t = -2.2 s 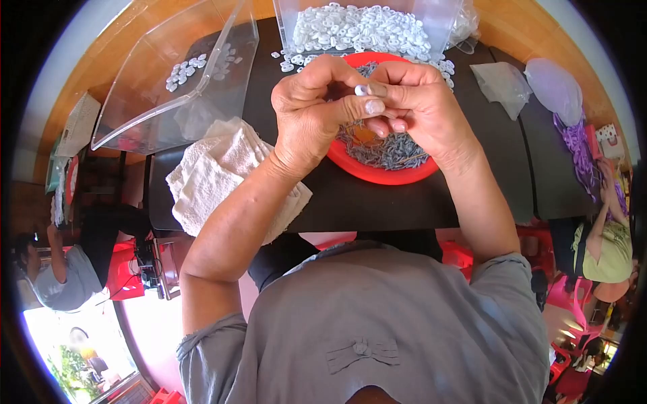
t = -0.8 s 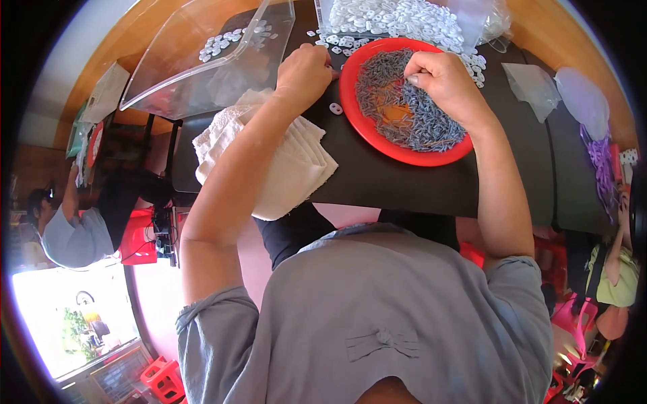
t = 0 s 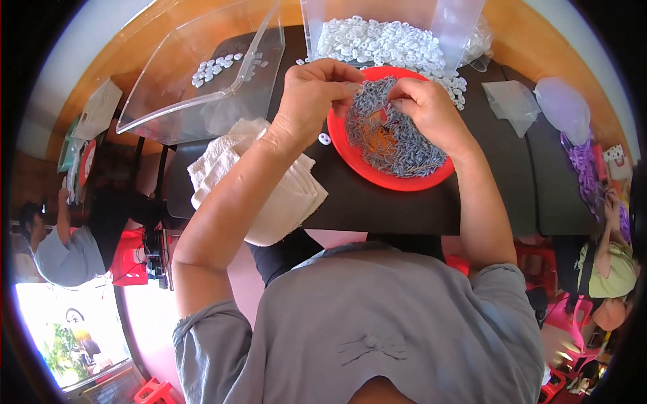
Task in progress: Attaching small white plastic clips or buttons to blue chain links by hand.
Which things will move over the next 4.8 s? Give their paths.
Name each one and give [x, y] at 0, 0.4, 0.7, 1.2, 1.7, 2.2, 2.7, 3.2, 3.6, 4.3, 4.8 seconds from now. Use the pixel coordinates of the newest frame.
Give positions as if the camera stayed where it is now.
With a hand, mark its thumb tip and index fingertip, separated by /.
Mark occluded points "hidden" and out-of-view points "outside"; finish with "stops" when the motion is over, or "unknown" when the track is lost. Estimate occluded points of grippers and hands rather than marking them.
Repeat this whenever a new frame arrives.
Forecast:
white plastic clip base: [360, 87] [387, 82] [384, 90] [381, 92] [381, 85] [388, 94] [380, 97] [380, 96] [384, 91] [379, 87] [379, 87]
small blue-grey pin: hidden [399, 89] [392, 94] [386, 93] [389, 84] [391, 88] hidden hidden hidden hidden hidden
left hand: [353, 86]/[359, 79] [377, 78]/[378, 74] [378, 90]/[381, 83] [380, 92]/[380, 85] [378, 82]/[377, 90] [380, 86]/[393, 94] [376, 92]/[379, 99] [376, 92]/[376, 100] [379, 90]/[381, 96] stops
right hand: [398, 102]/[396, 97] [403, 90]/[401, 90] [404, 95]/[395, 91] [391, 96]/[384, 95] [397, 84]/[391, 78] [406, 81]/[404, 64] [416, 108]/[413, 102] [405, 109]/[403, 104] [402, 86]/[396, 82] [395, 84]/[392, 82] [394, 88]/[396, 86]

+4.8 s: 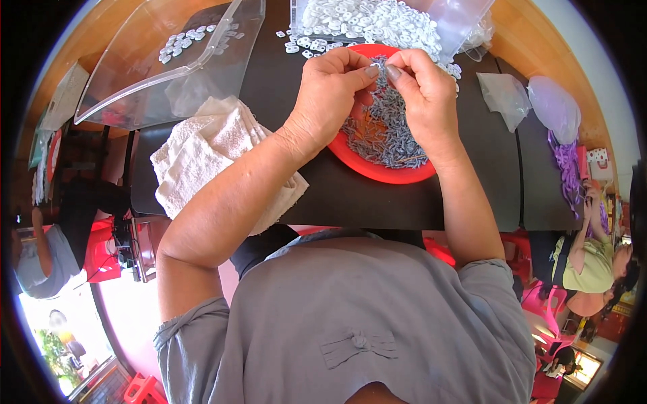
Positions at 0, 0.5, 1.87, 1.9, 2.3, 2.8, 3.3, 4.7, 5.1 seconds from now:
white plastic clip base: [376, 68] [378, 68] [378, 70] [378, 70] [377, 67] [378, 68] [376, 66] [378, 79] [363, 63]
left hand: [376, 68]/[375, 74] [378, 69]/[379, 74] [377, 73]/[375, 77] [377, 74]/[374, 78] [376, 68]/[374, 72] [372, 63]/[375, 74] [376, 67]/[372, 74] [377, 84]/[372, 88] [364, 63]/[363, 70]
right hand: [392, 70]/[393, 68] [392, 68]/[394, 65] [393, 70]/[396, 66] [393, 70]/[395, 67] [390, 69]/[390, 66] [396, 65]/[395, 61] [391, 67]/[395, 65] [355, 26]/[359, 25] [363, 22]/[366, 21]

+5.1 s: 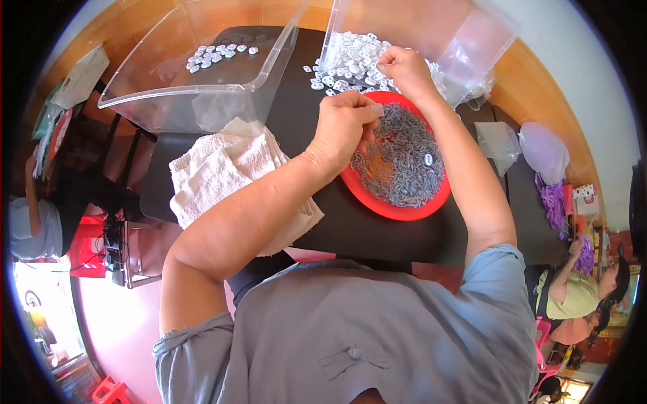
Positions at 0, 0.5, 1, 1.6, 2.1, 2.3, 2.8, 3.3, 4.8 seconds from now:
white plastic clip base: [380, 109] [389, 117] [388, 117] [369, 85] [367, 87] [376, 93] [384, 102] [390, 107] [406, 134]
white oval plastic clip cover: hidden hidden [371, 61] [379, 117] [362, 123] [403, 106] [402, 107] [399, 107] [407, 132]
left hand: [381, 109]/[379, 115] [388, 115]/[383, 121] [388, 117]/[383, 122] [364, 85]/[368, 89] [365, 88]/[368, 92] [375, 93]/[376, 99] [383, 104]/[384, 110] [389, 108]/[387, 112] [417, 147]/[412, 129]
right hand: [380, 67]/[382, 66] [389, 61]/[387, 56] [370, 63]/[366, 62] [386, 114]/[381, 117] [374, 122]/[369, 123] [410, 107]/[400, 107] [412, 107]/[401, 106] [406, 108]/[398, 107] [421, 128]/[412, 142]

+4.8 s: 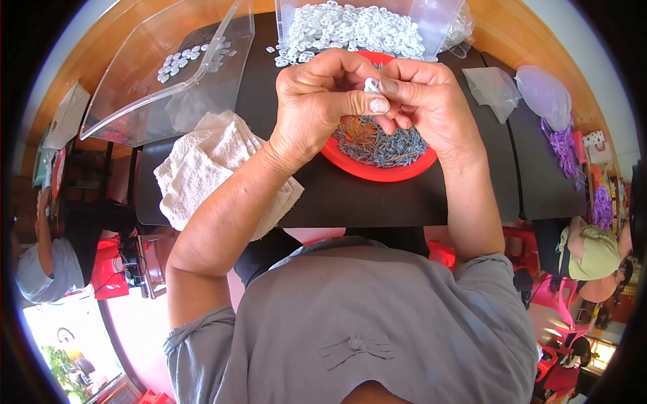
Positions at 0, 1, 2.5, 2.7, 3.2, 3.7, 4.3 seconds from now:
white plastic clip base: [372, 87] hidden [190, 76] stops
white oval plastic clip cover: [372, 85] hidden [190, 76] stops
left hand: [385, 98]/[374, 80] [187, 0]/outside [363, 82]/[362, 79] [372, 80]/[369, 80] [362, 76]/[361, 82] [360, 68]/[359, 74] [363, 70]/[363, 70]
right hand: [384, 77]/[380, 95] [387, 102]/[391, 96] [383, 74]/[370, 65] [385, 72]/[373, 56] [380, 76]/[372, 66] [374, 73]/[370, 69] [379, 69]/[375, 64]

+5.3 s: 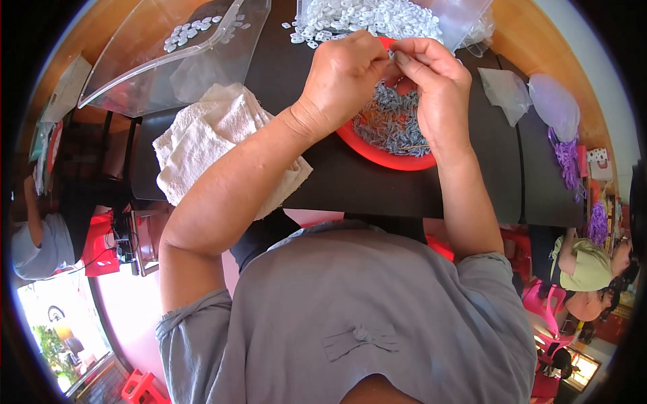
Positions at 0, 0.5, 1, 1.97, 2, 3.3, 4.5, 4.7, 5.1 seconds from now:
white plastic clip base: [390, 55] [382, 66] [385, 62] [382, 62] [382, 62] [381, 64] [381, 69] [379, 68] [363, 39]
small blue-grey pin: hidden hidden [395, 61] [390, 64] [390, 63] [386, 64] [385, 69] [382, 68] hidden
left hand: [391, 66]/[382, 59] [382, 67]/[379, 70] [385, 64]/[384, 70] [382, 64]/[381, 68] [382, 63]/[381, 68] [381, 65]/[379, 72] [380, 70]/[376, 77] [377, 68]/[373, 75] [334, 10]/[336, 16]
right hand: [403, 56]/[397, 48] [401, 93]/[401, 87] [404, 63]/[396, 60] [400, 65]/[398, 59] [400, 65]/[399, 59] [397, 65]/[396, 61] [400, 73]/[391, 64] [396, 70]/[390, 60] [348, 108]/[341, 93]

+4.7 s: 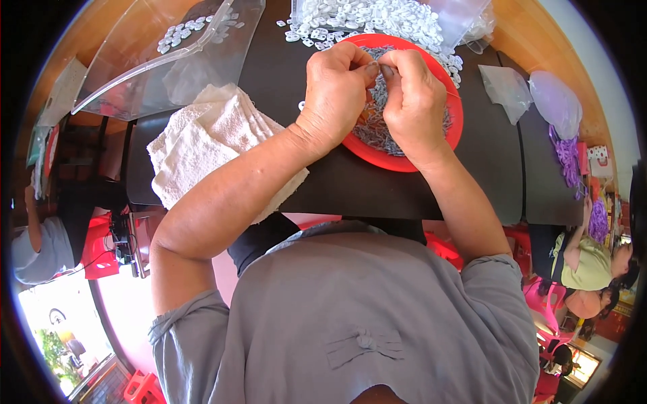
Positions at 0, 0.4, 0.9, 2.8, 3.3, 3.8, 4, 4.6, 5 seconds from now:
white plastic clip base: [377, 66] [360, 35] outside [341, 25] [367, 40] [369, 43] [368, 43] [371, 40] [395, 52]
white oval plastic clip cover: [301, 105] [301, 105] hidden [334, 72] [391, 40] [389, 41] [388, 42] [380, 37] [401, 43]
left hand: [375, 66]/[371, 73] [329, 6]/[331, 11] [323, 0]/[326, 2] [340, 28]/[346, 29] [364, 43]/[365, 48] [369, 46]/[367, 52] [369, 47]/[366, 54] [373, 46]/[371, 51] [400, 60]/[392, 42]
right hand: [395, 67]/[388, 57] [345, 107]/[337, 92] [334, 98]/[317, 97] [344, 72]/[336, 60] [398, 40]/[388, 30] [398, 40]/[387, 29] [395, 42]/[386, 30] [391, 37]/[382, 31] [414, 39]/[397, 48]

